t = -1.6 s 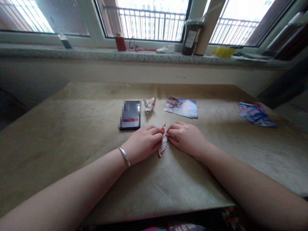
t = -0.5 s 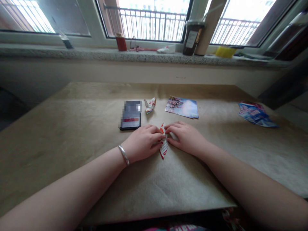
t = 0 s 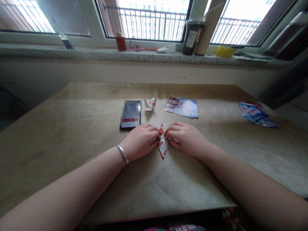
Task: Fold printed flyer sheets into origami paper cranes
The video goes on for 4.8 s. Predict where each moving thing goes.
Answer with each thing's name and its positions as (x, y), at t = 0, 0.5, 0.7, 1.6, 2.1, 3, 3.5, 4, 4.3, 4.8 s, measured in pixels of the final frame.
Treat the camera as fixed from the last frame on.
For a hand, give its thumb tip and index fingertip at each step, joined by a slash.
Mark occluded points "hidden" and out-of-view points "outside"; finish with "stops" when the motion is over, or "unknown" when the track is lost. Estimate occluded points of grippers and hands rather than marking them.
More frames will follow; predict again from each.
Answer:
right hand: (168, 140)/(166, 140) (167, 141)/(166, 141) (167, 142)/(167, 142) (168, 140)/(166, 139) (165, 140)/(166, 141) (165, 138)/(165, 139) (166, 138)/(165, 139) (166, 137)/(166, 136) (164, 133)/(167, 135) (167, 131)/(170, 134)

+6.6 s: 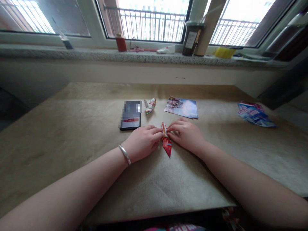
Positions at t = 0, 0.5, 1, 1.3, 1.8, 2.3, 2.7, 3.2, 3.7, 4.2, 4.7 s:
red and white folded flyer paper: (166, 141) (167, 140) (167, 141) (167, 141) (167, 141) (167, 141) (167, 141) (165, 148) (167, 147) (167, 142) (165, 141)
left hand: (158, 140)/(166, 136) (159, 142)/(167, 137) (159, 144)/(165, 139) (158, 144)/(165, 139) (160, 143)/(168, 137) (159, 145)/(167, 137) (159, 147)/(167, 139) (162, 142)/(165, 140) (163, 142)/(163, 136) (162, 143)/(164, 135) (163, 140)/(164, 135)
right hand: (168, 134)/(168, 133) (168, 135)/(168, 135) (168, 134)/(169, 133) (168, 134)/(169, 133) (168, 136)/(167, 137) (169, 138)/(168, 140) (170, 137)/(169, 138) (170, 135)/(168, 136) (169, 135)/(167, 136) (166, 140)/(164, 139) (165, 140)/(165, 139)

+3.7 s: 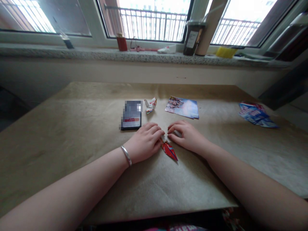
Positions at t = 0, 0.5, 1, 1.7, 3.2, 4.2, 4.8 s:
red and white folded flyer paper: (168, 147) (168, 142) (166, 141) (166, 137) (168, 142) (164, 139) (163, 139)
left hand: (164, 142)/(164, 136) (163, 143)/(165, 135) (164, 140)/(165, 135) (161, 139)/(162, 138) (164, 144)/(164, 146) (158, 137)/(161, 136) (159, 138)/(163, 138)

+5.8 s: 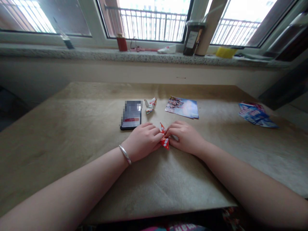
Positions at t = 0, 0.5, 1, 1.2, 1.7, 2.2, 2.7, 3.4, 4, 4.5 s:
red and white folded flyer paper: (165, 138) (164, 137) (163, 136) (163, 135) (162, 135) (163, 133) stops

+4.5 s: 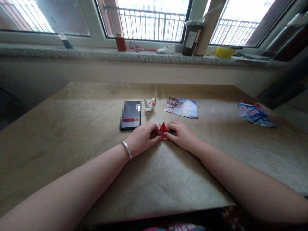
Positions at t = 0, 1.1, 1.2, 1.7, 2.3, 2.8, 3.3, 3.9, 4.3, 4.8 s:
left hand: (161, 137)/(159, 135) (161, 137)/(161, 138) (160, 137)/(161, 138) (160, 138)/(160, 139) (155, 141)/(164, 141) (153, 141)/(162, 139) (157, 139)/(160, 137) (159, 140)/(159, 138) (160, 138)/(159, 137) (160, 137)/(157, 138)
right hand: (164, 134)/(165, 135) (165, 134)/(166, 133) (165, 136)/(165, 136) (164, 139)/(164, 139) (166, 140)/(165, 141) (167, 139)/(165, 139) (168, 136)/(166, 138) (166, 141)/(166, 141) (167, 138)/(166, 140) (167, 136)/(166, 136)

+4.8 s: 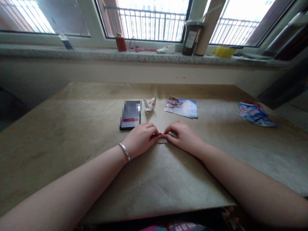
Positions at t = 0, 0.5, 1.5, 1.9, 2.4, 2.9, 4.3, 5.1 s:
red and white folded flyer paper: (161, 136) (161, 136) (162, 138) (163, 138) (160, 137) (163, 138) (164, 134) (163, 129)
left hand: (160, 137)/(157, 138) (159, 138)/(157, 140) (161, 139)/(157, 141) (162, 138)/(159, 139) (160, 139)/(160, 134) (161, 141)/(164, 140) (160, 141)/(164, 139) (160, 136)/(164, 134)
right hand: (166, 136)/(166, 136) (166, 139)/(164, 136) (165, 141)/(167, 140) (166, 139)/(169, 141) (165, 138)/(166, 138) (164, 137)/(166, 140) (167, 134)/(171, 138) (165, 136)/(168, 130)

